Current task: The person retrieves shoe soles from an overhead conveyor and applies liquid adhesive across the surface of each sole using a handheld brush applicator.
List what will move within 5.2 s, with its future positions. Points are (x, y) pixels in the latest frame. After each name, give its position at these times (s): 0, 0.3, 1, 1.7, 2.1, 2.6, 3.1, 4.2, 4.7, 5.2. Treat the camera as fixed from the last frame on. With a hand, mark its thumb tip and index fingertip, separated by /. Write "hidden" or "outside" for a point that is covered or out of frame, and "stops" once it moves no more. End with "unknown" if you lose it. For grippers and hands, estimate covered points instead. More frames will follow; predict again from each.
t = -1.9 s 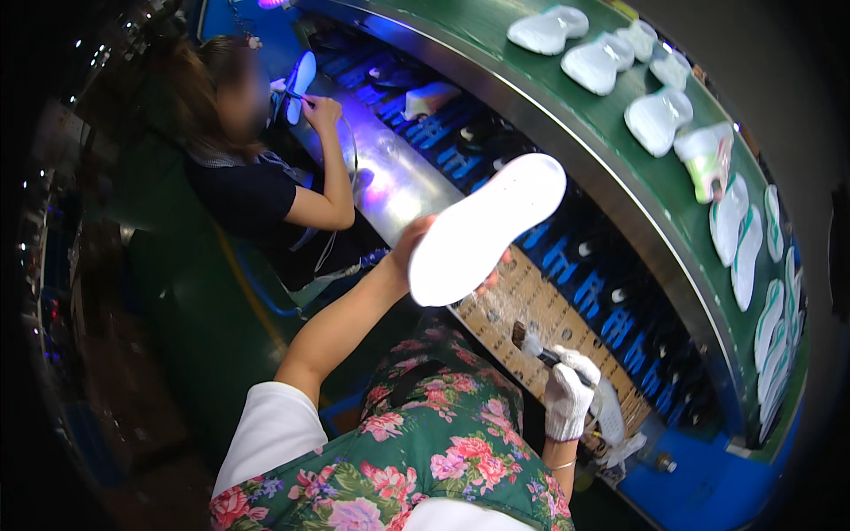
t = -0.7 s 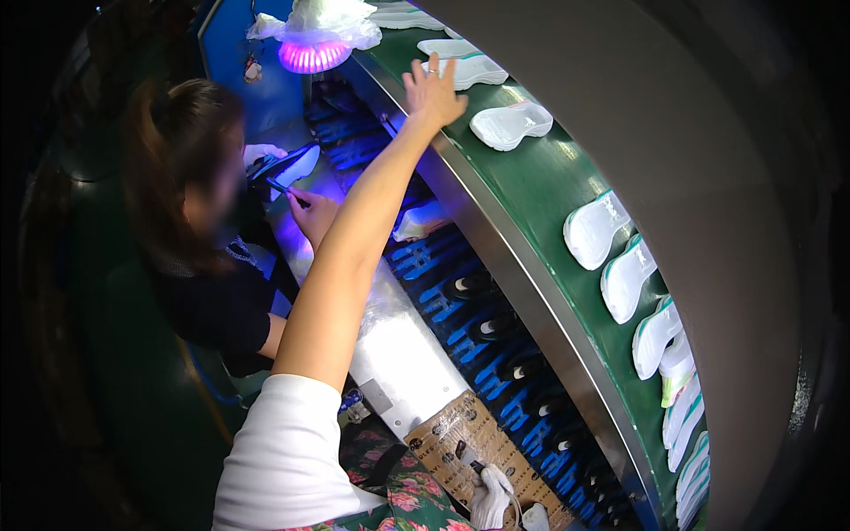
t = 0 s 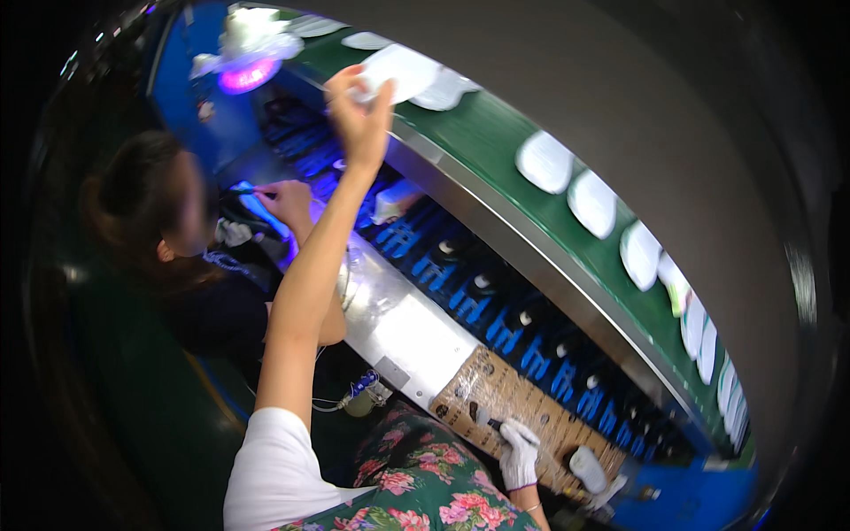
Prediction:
white shoe sole with teal trim: (396, 74) (432, 303) (522, 457) (548, 449) (531, 441) (524, 419) (523, 394) (546, 403) (530, 433) (519, 427)
glue brush applicator with hose: (494, 423) (527, 428) (567, 460) (594, 446) (570, 452) (563, 460) (542, 460) (508, 477) (504, 483) (516, 467)
left hand: (392, 84)/(363, 79) (373, 213)/(376, 199) (489, 419)/(531, 460) (528, 435)/(547, 426) (504, 421)/(531, 418) (495, 397)/(529, 391) (480, 372)/(538, 403) (530, 361)/(552, 399) (555, 411)/(524, 415) (555, 421)/(509, 403)
right hand: (504, 430)/(508, 423) (532, 435)/(536, 427) (567, 473)/(572, 463) (584, 462)/(594, 461) (563, 469)/(573, 467) (554, 476)/(567, 468) (528, 482)/(541, 479) (503, 496)/(509, 489) (500, 494)/(510, 490) (513, 477)/(520, 474)

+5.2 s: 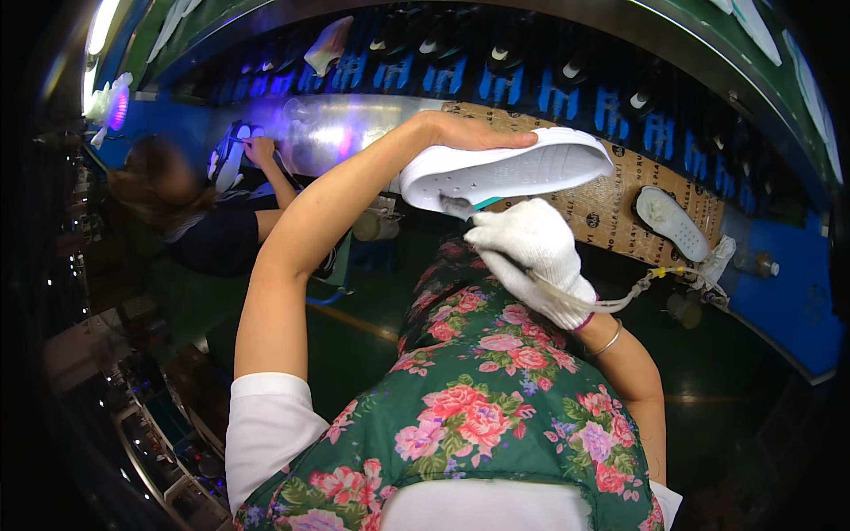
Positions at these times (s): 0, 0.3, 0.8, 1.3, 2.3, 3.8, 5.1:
white shoe sole with teal trim: (505, 171) (509, 147) (503, 144) (497, 173) (528, 164) (469, 109) (540, 117)
glue brush applicator with hose: (478, 226) (472, 232) (562, 162) (539, 196) (523, 152) (524, 167) (479, 240)
left hand: (545, 143)/(504, 150) (525, 108)/(504, 122) (490, 129)/(521, 137) (424, 143)/(488, 139) (483, 180)/(544, 165) (419, 127)/(514, 102) (433, 84)/(549, 122)
right hand: (488, 243)/(482, 234) (485, 251)/(477, 238) (558, 176)/(560, 156) (537, 224)/(541, 209) (541, 196)/(543, 168) (526, 209)/(525, 193) (490, 270)/(488, 259)

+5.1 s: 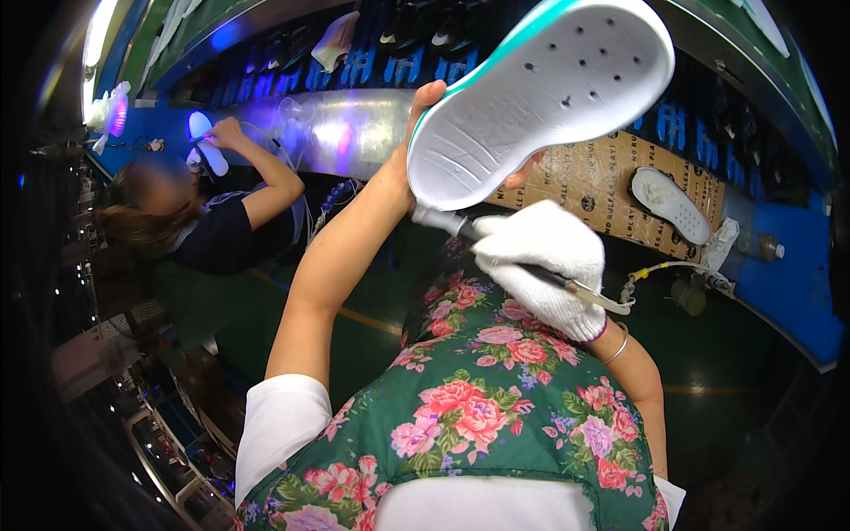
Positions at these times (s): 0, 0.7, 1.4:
white shoe sole with teal trim: (534, 104) (531, 109) (480, 141)
glue brush applicator with hose: (475, 232) (457, 237) (506, 174)
left hand: (422, 75)/(543, 109) (433, 77)/(537, 103) (435, 126)/(501, 126)
right hand: (488, 263)/(484, 251) (475, 262)/(469, 246) (527, 187)/(523, 173)

